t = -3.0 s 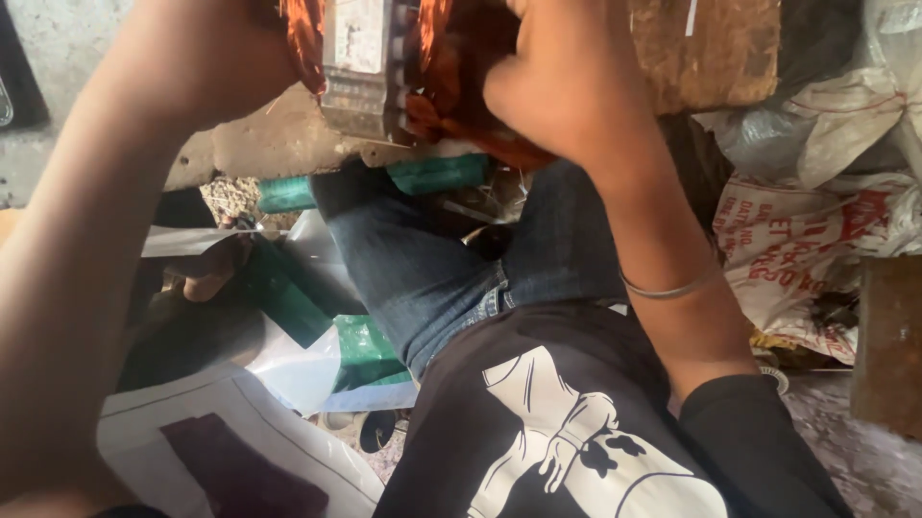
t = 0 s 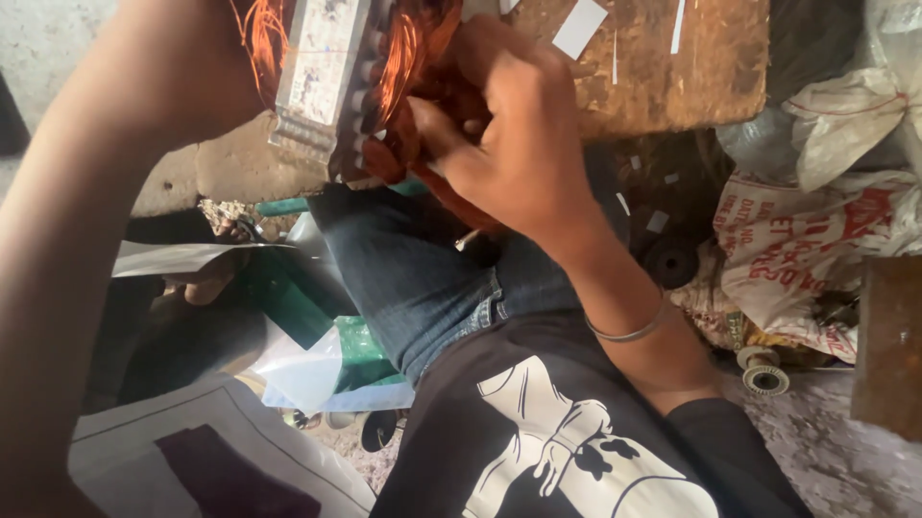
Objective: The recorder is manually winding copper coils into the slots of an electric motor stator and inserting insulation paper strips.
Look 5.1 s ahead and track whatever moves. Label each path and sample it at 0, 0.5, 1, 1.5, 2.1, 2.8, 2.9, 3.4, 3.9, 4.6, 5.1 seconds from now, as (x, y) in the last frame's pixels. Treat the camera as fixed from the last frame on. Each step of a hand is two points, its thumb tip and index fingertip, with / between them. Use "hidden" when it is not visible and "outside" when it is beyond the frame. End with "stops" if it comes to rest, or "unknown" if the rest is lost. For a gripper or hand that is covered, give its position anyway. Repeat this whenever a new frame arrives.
motor stator with copper coils: (334, 72) (343, 70) (322, 79) (350, 80) (331, 79) (327, 78) (320, 81) (345, 64) (353, 71) (352, 76) (360, 72)
right hand: (420, 105)/(438, 84) (426, 106)/(442, 81) (418, 112)/(424, 94) (445, 120)/(430, 93) (443, 118)/(437, 104) (445, 131)/(409, 108) (449, 133)/(409, 105) (457, 147)/(414, 105) (462, 155)/(424, 113) (470, 154)/(425, 113) (473, 157)/(436, 113)

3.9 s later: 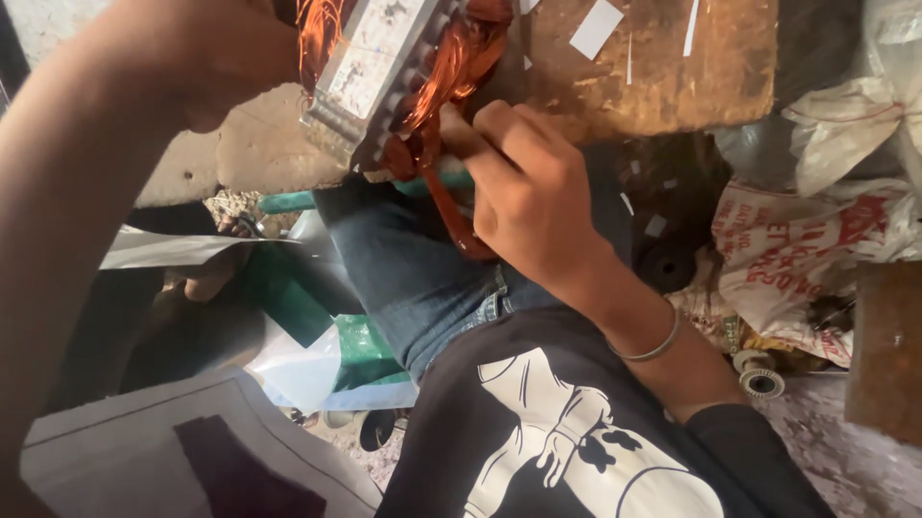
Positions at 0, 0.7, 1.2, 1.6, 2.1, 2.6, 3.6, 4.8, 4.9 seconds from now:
motor stator with copper coils: (377, 69) (376, 74) (384, 71) (369, 74) (377, 77) (374, 74) (403, 60) (399, 38) (399, 38)
white rectangular insulation paper piece: (596, 29) (596, 29) (596, 29) (596, 29) (596, 29) (596, 29) (596, 29) (519, 261) (512, 260)
left hand: (316, 67)/(257, 78) (353, 42)/(298, 70) (309, 13)/(281, 37) (283, 49)/(254, 59) (303, 23)/(266, 54) (298, 28)/(275, 61) (372, 49)/(362, 29) (502, 276)/(506, 251) (499, 272)/(500, 248)
right hand: (479, 153)/(445, 112) (487, 153)/(447, 111) (490, 156)/(457, 112) (478, 156)/(444, 118) (498, 154)/(453, 105) (521, 150)/(496, 109) (569, 146)/(598, 62) (539, 263)/(533, 262) (531, 256)/(527, 249)

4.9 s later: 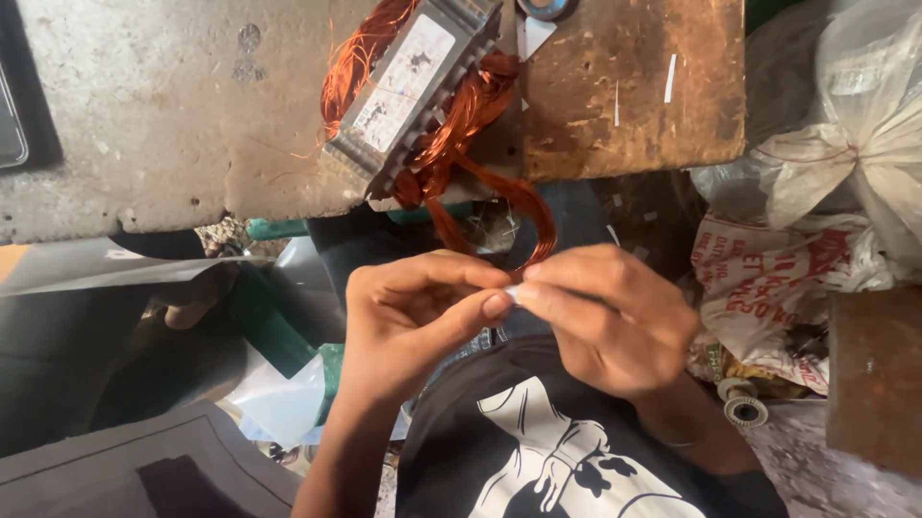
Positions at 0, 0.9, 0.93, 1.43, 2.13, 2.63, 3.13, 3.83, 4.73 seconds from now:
motor stator with copper coils: (412, 91) (414, 96) (415, 96) (407, 93) (338, 73) (341, 109) (341, 117) (337, 128) (372, 121)
left hand: (496, 301)/(497, 278) (367, 114)/(372, 72) (367, 113)/(374, 70) (364, 93)/(376, 56) (330, 106)/(187, 17) (232, 188)/(204, 95) (346, 80)/(328, 49) (343, 96)/(331, 64) (373, 70)/(371, 46)
right hand: (527, 287)/(525, 281) (464, 166)/(470, 162) (465, 165)/(474, 162) (462, 151)/(473, 148) (581, 175)/(542, 136) (555, 128)/(534, 130) (559, 130)/(538, 134) (561, 126)/(537, 132) (520, 176)/(554, 203)

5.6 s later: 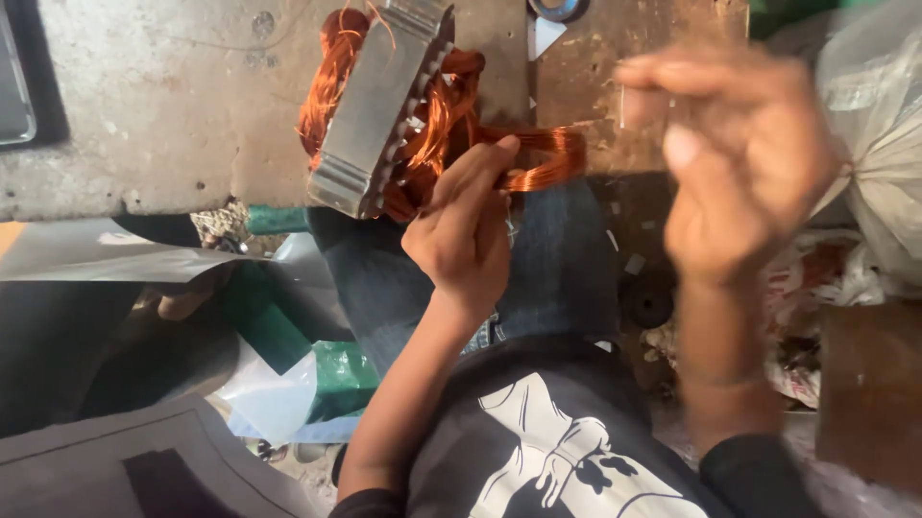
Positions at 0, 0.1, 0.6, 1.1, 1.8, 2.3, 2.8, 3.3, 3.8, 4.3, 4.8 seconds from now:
motor stator with copper coils: (383, 107) (379, 110) (381, 99) (401, 107) (419, 113) (408, 113) (401, 114) (402, 117) (406, 117) (415, 107) (425, 104)
left hand: (490, 180)/(495, 154) (485, 186)/(493, 159) (482, 199)/(481, 161) (428, 209)/(314, 135) (434, 137)/(460, 72) (411, 98)/(445, 50) (365, 100)/(374, 110) (379, 117)/(386, 98) (383, 118)/(382, 61) (393, 79)/(375, 53) (374, 106)/(350, 68)
right hand: (634, 158)/(624, 126) (635, 163)/(641, 104) (544, 109)/(522, 105) (538, 79)/(508, 75) (528, 110)/(529, 93) (509, 67)/(520, 63) (522, 98)/(522, 105) (525, 114)/(526, 112) (537, 122)/(547, 128) (502, 163)/(540, 144) (490, 141)/(490, 129)

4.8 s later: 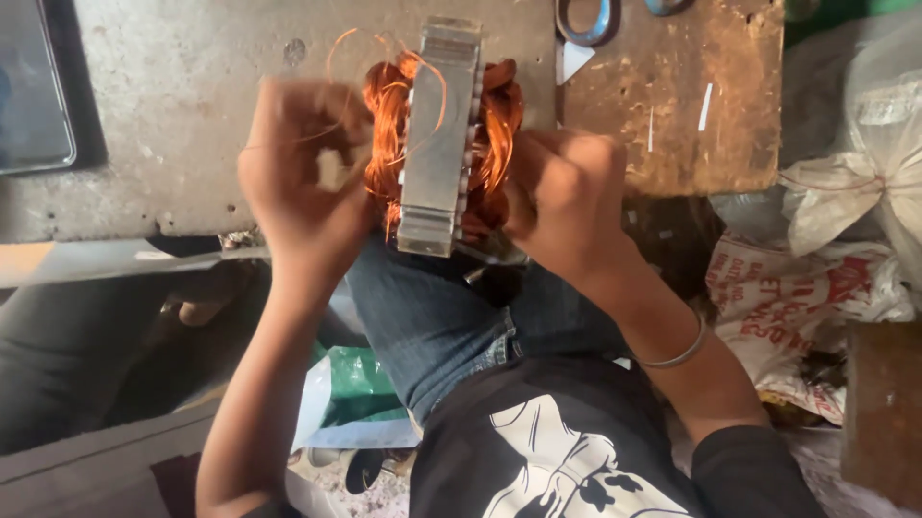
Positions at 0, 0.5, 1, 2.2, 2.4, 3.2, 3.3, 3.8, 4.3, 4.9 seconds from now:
motor stator with copper coils: (441, 137) (439, 147) (430, 147) (423, 146) (427, 147) (437, 148) (434, 145) (434, 144) (421, 145) (416, 144)
left hand: (392, 139)/(370, 104) (421, 158)/(426, 119) (429, 152)/(423, 114) (415, 163)/(412, 125) (404, 168)/(410, 124) (419, 168)/(418, 120) (419, 168)/(415, 119) (420, 167)/(419, 121) (391, 162)/(400, 127) (404, 158)/(402, 130)
right hand: (504, 170)/(505, 159) (512, 158)/(505, 154) (509, 168)/(502, 164) (493, 167)/(491, 150) (498, 162)/(483, 143) (498, 163)/(494, 144) (500, 166)/(500, 142) (503, 162)/(494, 117) (496, 167)/(501, 135) (498, 167)/(493, 129)

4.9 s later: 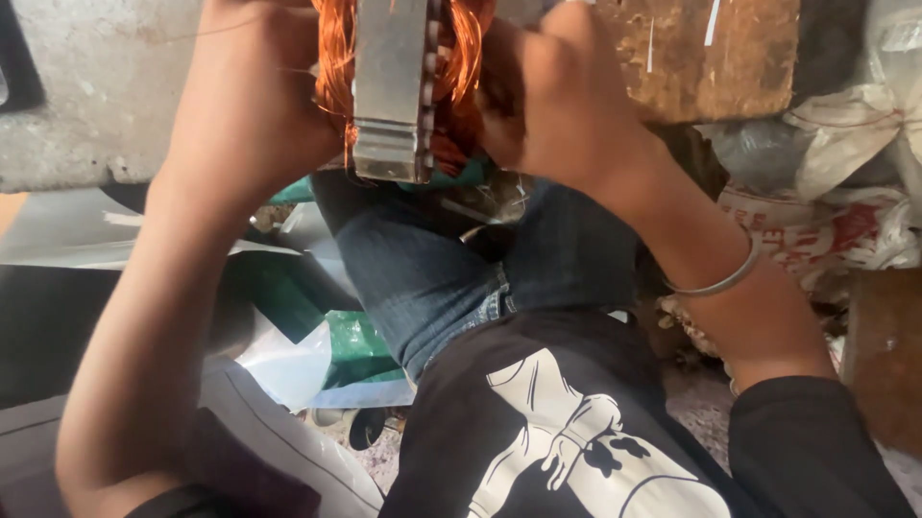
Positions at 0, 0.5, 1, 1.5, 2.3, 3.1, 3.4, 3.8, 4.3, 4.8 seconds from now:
motor stator with copper coils: (393, 72) (396, 71) (396, 71) (403, 69) (373, 73) (365, 75) (365, 73) (377, 73) (387, 80) (378, 82)
left hand: (379, 88)/(374, 52) (366, 85)/(363, 31) (395, 95)/(386, 31) (386, 91)/(378, 34) (362, 79)/(357, 56) (377, 80)/(359, 57) (355, 67)/outside (385, 71)/(369, 54) (385, 97)/(377, 36) (376, 83)/(346, 64)
right hand: (490, 101)/(483, 53) (484, 105)/(479, 59) (489, 115)/(505, 81) (494, 117)/(505, 79) (458, 95)/(462, 53) (463, 111)/(489, 84) (463, 109)/(489, 84) (467, 112)/(513, 91) (485, 115)/(505, 89) (485, 121)/(518, 102)

